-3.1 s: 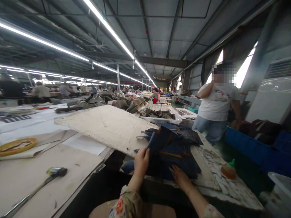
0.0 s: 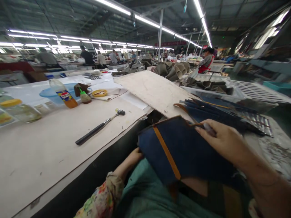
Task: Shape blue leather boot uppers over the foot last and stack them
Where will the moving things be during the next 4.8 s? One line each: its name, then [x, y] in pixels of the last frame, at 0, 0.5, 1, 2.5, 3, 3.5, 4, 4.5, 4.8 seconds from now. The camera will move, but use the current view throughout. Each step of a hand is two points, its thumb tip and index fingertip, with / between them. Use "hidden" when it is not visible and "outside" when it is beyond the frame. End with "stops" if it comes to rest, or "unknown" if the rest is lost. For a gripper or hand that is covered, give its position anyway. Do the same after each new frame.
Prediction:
blue leather upper with tan stripes: [175, 151] [186, 172] [182, 171] [166, 163] [167, 165] [168, 161] [174, 161] [173, 166] [172, 167]
small gray scraper tool: [209, 129] [241, 174] [216, 160] outside [213, 183] [200, 174] [180, 162] [179, 162] [177, 161]
right hand: [197, 131]/[200, 131] [227, 173]/[221, 161] [209, 157]/[204, 152] outside [221, 199]/[214, 181] [208, 186]/[199, 174] [185, 170]/[178, 161] [183, 168]/[178, 163] [181, 167]/[175, 162]

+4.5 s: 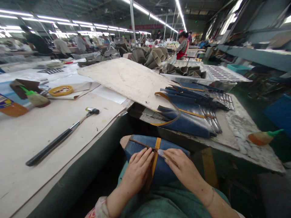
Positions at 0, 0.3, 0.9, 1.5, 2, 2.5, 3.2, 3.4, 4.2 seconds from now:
blue leather upper with tan stripes: [157, 159] [156, 161] [154, 161] [156, 161] [157, 160] [155, 163] [152, 168] [154, 168] [154, 165]
small gray scraper tool: [162, 153] [160, 154] [160, 154] [159, 154] [157, 151] [156, 149] [140, 144] [134, 142] [155, 151]
left hand: [147, 164]/[154, 154] [150, 157]/[154, 152] [147, 154]/[151, 151] [151, 156]/[156, 154] [150, 158]/[156, 154] [146, 157]/[151, 151] [135, 152]/[138, 144] [130, 149]/[133, 142] [74, 132]/[71, 135]
right hand: [166, 159]/[162, 154] [164, 158]/[159, 154] [164, 159]/[157, 155] [164, 158]/[158, 152] [164, 157]/[157, 149] [164, 154]/[156, 148] [147, 150]/[138, 146] [141, 147]/[133, 144] [167, 160]/[155, 153]

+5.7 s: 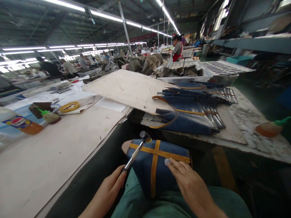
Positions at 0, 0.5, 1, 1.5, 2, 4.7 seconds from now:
blue leather upper with tan stripes: [156, 165] [157, 165] [156, 159] [157, 164] [156, 166] hidden
mallet with black handle: [126, 168] [141, 173] [159, 174] [111, 176] hidden hidden
small gray scraper tool: [167, 162] [171, 167] [173, 168] [174, 169] [185, 166] [244, 162]
left hand: [125, 173]/[128, 171] [141, 179]/[144, 172] [159, 181]/[163, 173] [109, 180]/[110, 172] unknown
right hand: [179, 173]/[166, 164] [184, 180]/[171, 169] [186, 183]/[174, 171] [186, 183]/[174, 171] [189, 176]/[187, 163] [246, 165]/[246, 169]

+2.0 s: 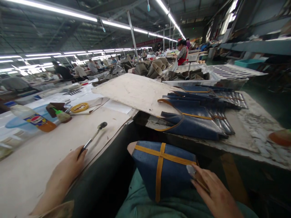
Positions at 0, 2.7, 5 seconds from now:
blue leather upper with tan stripes: [196, 120] [199, 117] [136, 135]
small gray scraper tool: [191, 171] [256, 170] [168, 108]
right hand: [196, 181]/[193, 167] [259, 174]/[259, 179] [158, 118]/[166, 119]

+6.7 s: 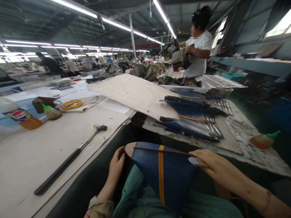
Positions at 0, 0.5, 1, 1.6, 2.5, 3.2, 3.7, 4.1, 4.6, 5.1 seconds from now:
blue leather upper with tan stripes: [164, 173] [157, 163] [156, 163] [159, 160] [163, 159] [163, 166] stops
small gray scraper tool: [194, 161] [198, 188] [197, 190] [204, 166] [176, 160] [168, 159] [166, 158] [166, 158] [165, 158] [163, 154]
left hand: [127, 152]/[126, 147] [174, 169]/[184, 162] [177, 172]/[185, 164] [194, 174]/[196, 168] [168, 165]/[173, 159] [154, 172]/[161, 160] [157, 163]/[160, 158] [158, 159]/[161, 158] [156, 165]/[162, 160] [156, 164]/[162, 157]
right hand: [201, 162]/[189, 155] [209, 194]/[194, 179] [210, 197]/[194, 178] [208, 175]/[204, 160] [182, 168]/[174, 161] [172, 166]/[167, 161] [170, 163]/[165, 160] [170, 162]/[164, 158] [169, 162]/[163, 158] [169, 158]/[162, 153]

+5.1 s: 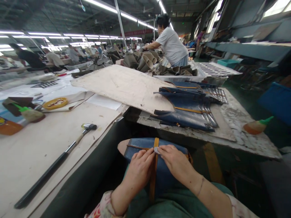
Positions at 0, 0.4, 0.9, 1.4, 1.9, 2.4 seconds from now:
blue leather upper with tan stripes: [156, 163] [154, 167] [153, 170] stops
mallet with black handle: [62, 157] [62, 157] [62, 157] [62, 157] [63, 156] [121, 192]
small gray scraper tool: [157, 150] [151, 152] [139, 149] [146, 151] [153, 154] [168, 163]
left hand: [151, 162]/[157, 154] [142, 160]/[148, 152] [132, 158]/[137, 149] [104, 152]/[107, 146] [71, 153]/[67, 156] [131, 191]/[132, 184]
right hand: [163, 155]/[156, 150] [158, 158]/[149, 154] [145, 154]/[137, 150] [130, 151]/[125, 148] [163, 160]/[152, 156] [179, 173]/[168, 165]

